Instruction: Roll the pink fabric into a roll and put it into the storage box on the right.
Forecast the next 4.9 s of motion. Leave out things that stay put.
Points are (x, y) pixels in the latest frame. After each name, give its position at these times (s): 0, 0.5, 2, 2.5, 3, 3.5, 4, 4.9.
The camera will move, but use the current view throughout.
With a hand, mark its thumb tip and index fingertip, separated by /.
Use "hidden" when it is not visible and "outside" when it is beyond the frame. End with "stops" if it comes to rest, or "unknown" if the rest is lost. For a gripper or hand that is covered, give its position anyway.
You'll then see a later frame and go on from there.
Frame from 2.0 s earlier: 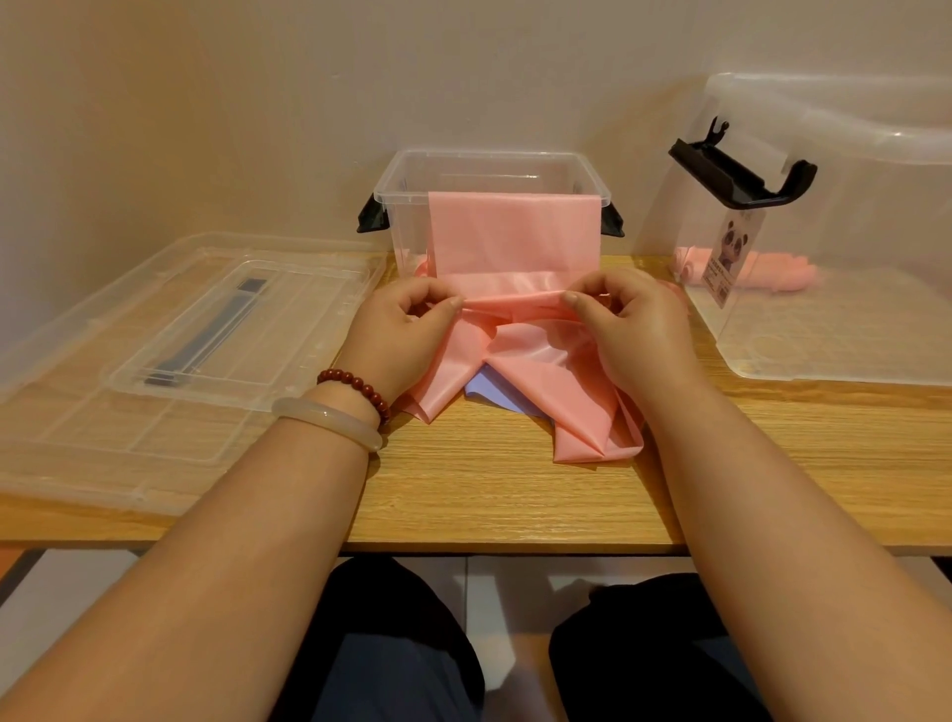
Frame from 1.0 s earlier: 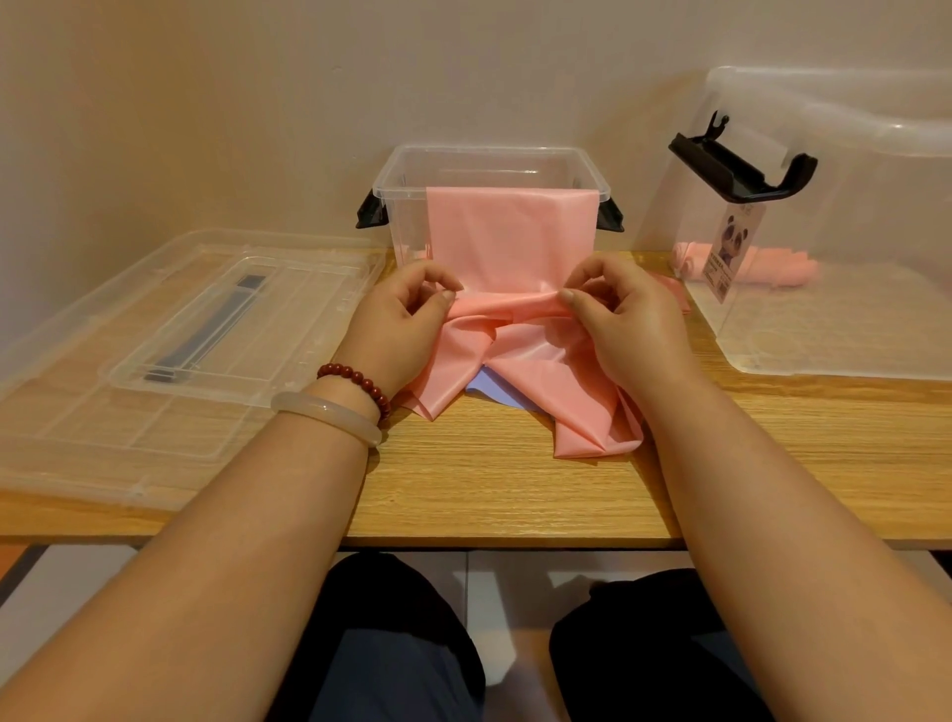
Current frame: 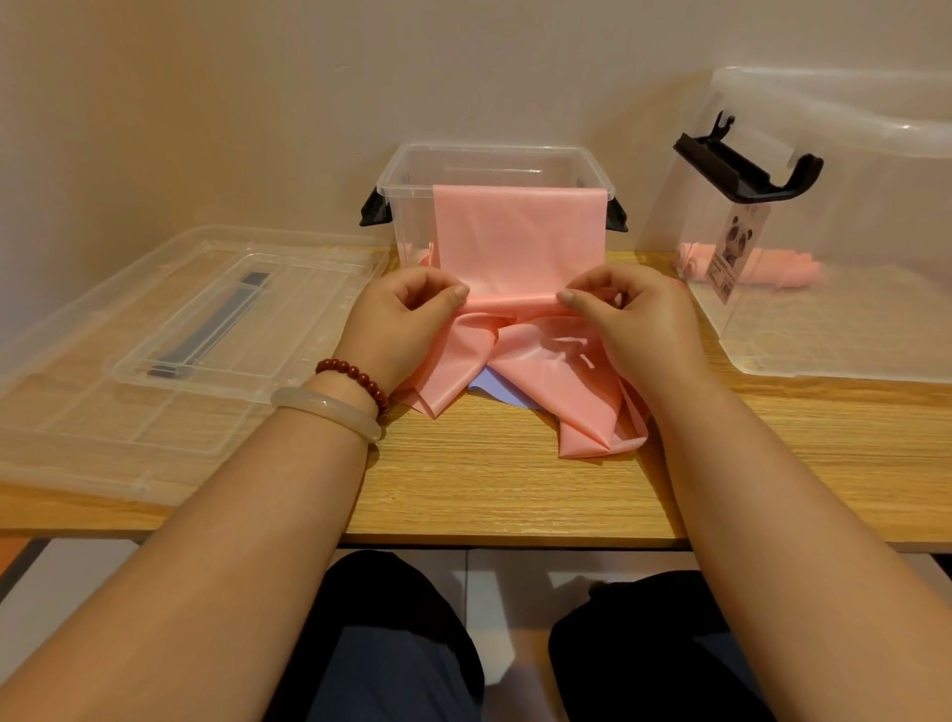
left hand: (465, 284)/(472, 288) (461, 282)/(467, 272) (451, 282)/(453, 279) (456, 286)/(457, 275) (447, 274)/(451, 264) (454, 282)/(458, 274) (444, 268)/(454, 277) (456, 275)/(461, 278)
right hand: (567, 289)/(565, 285) (579, 279)/(576, 275) (579, 275)/(575, 269) (579, 280)/(580, 265) (583, 272)/(579, 267) stops

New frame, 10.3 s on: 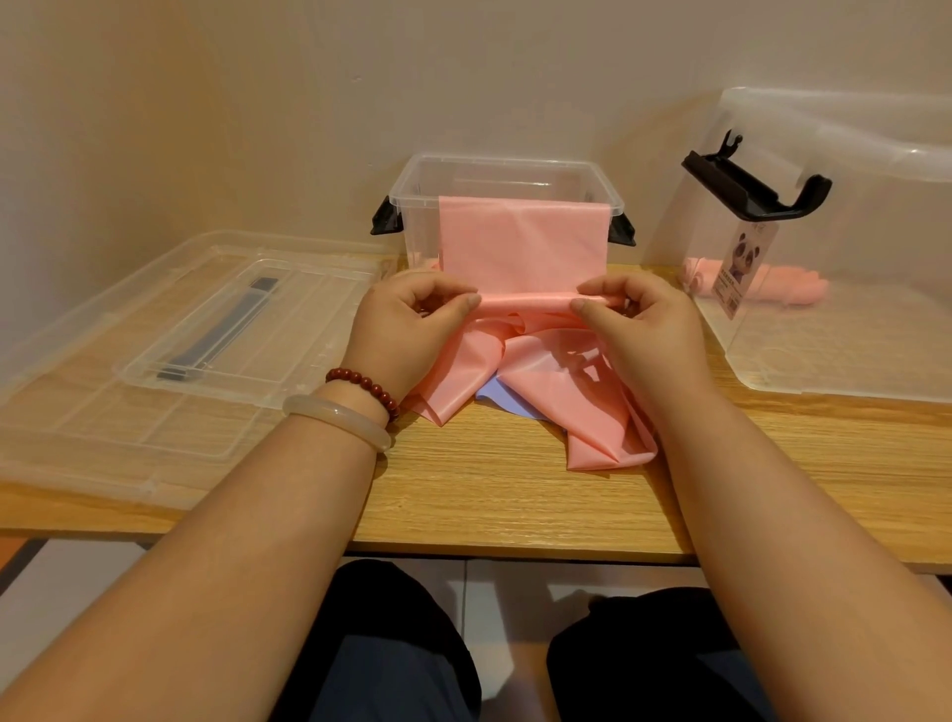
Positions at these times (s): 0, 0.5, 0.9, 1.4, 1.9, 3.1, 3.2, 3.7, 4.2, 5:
left hand: (472, 297)/(476, 285) (467, 290)/(469, 273) (470, 296)/(471, 280) (466, 289)/(469, 270) (479, 302)/(475, 286) (465, 287)/(471, 266) (464, 288)/(474, 270) (466, 291)/(472, 287) (472, 296)/(471, 289) (476, 300)/(479, 279)

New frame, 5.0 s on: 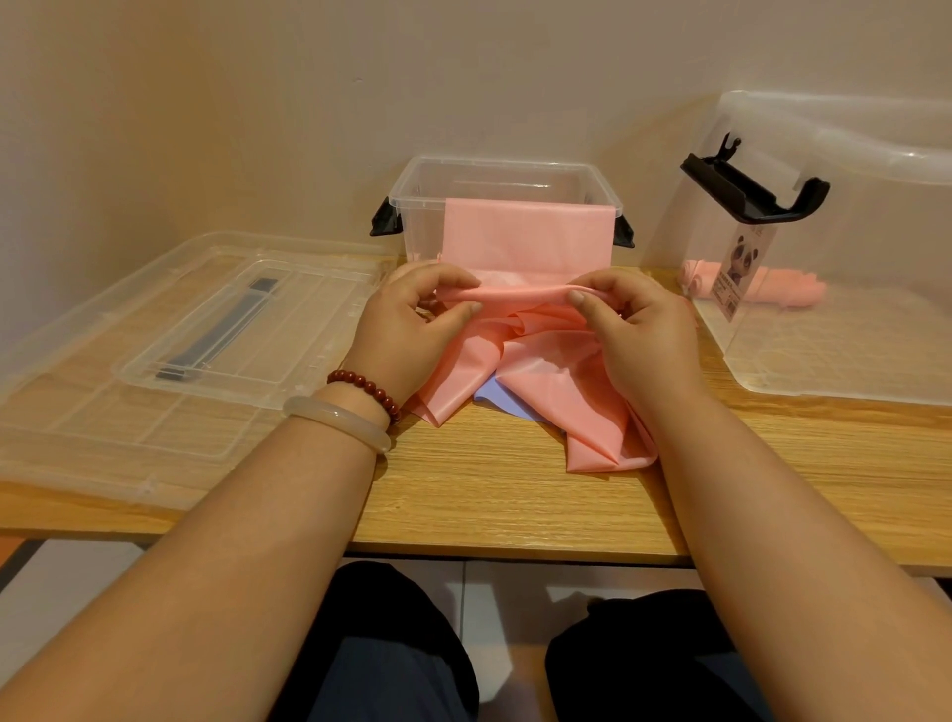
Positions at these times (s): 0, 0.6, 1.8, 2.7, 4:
right hand: (572, 288)/(567, 283) (571, 311)/(560, 288) (566, 308)/(572, 285) (572, 293)/(572, 283) (566, 300)/(568, 266)

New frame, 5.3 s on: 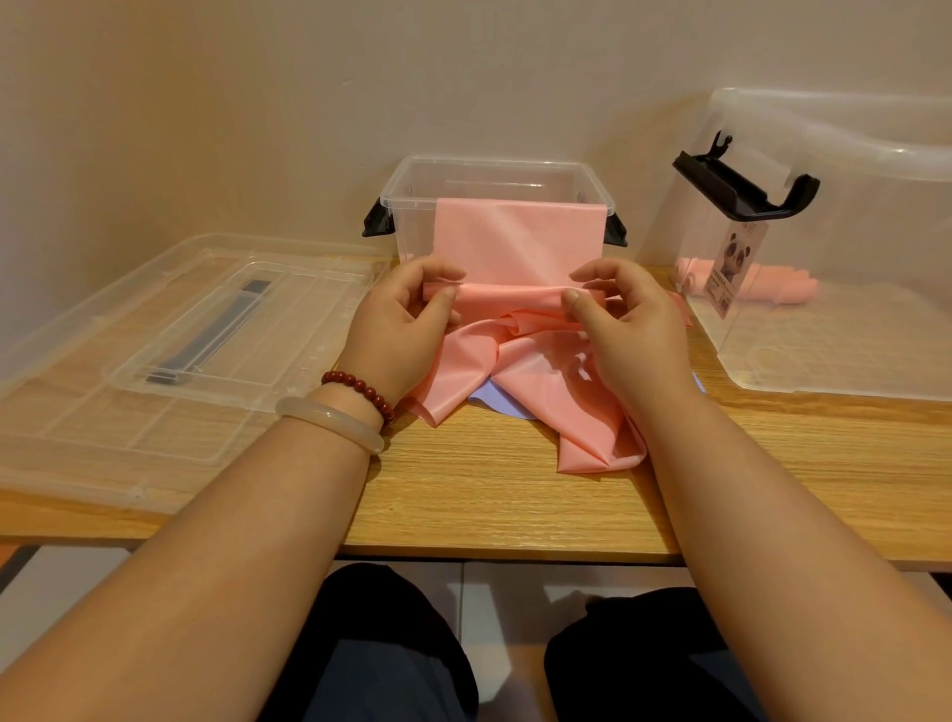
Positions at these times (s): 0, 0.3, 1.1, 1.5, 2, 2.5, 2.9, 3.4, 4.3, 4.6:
left hand: (447, 288)/(463, 270) (460, 293)/(469, 275) (461, 290)/(471, 270) (464, 283)/(470, 271) (462, 288)/(462, 251) (459, 285)/(463, 262) (458, 287)/(460, 266) (454, 296)/(452, 284) (465, 301)/(469, 272) (463, 292)/(467, 274)

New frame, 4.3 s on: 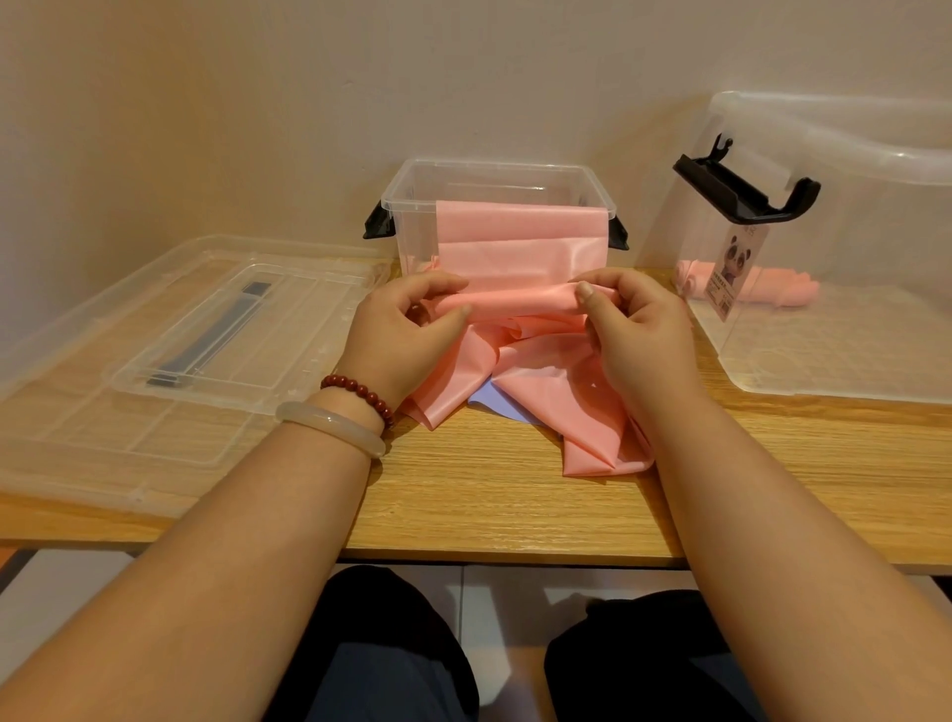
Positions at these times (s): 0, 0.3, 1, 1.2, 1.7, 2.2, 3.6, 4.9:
left hand: (465, 303)/(468, 275) (463, 295)/(467, 277) (464, 293)/(470, 285) (463, 284)/(467, 283) (466, 299)/(468, 274) (463, 288)/(468, 267) (464, 291)/(463, 284) (451, 292)/(454, 269)
right hand: (584, 282)/(572, 276) (569, 288)/(576, 263) (577, 293)/(577, 277) (569, 308)/(567, 274) (576, 291)/(568, 278) (577, 297)/(579, 269) (575, 287)/(571, 280) (572, 290)/(579, 255)

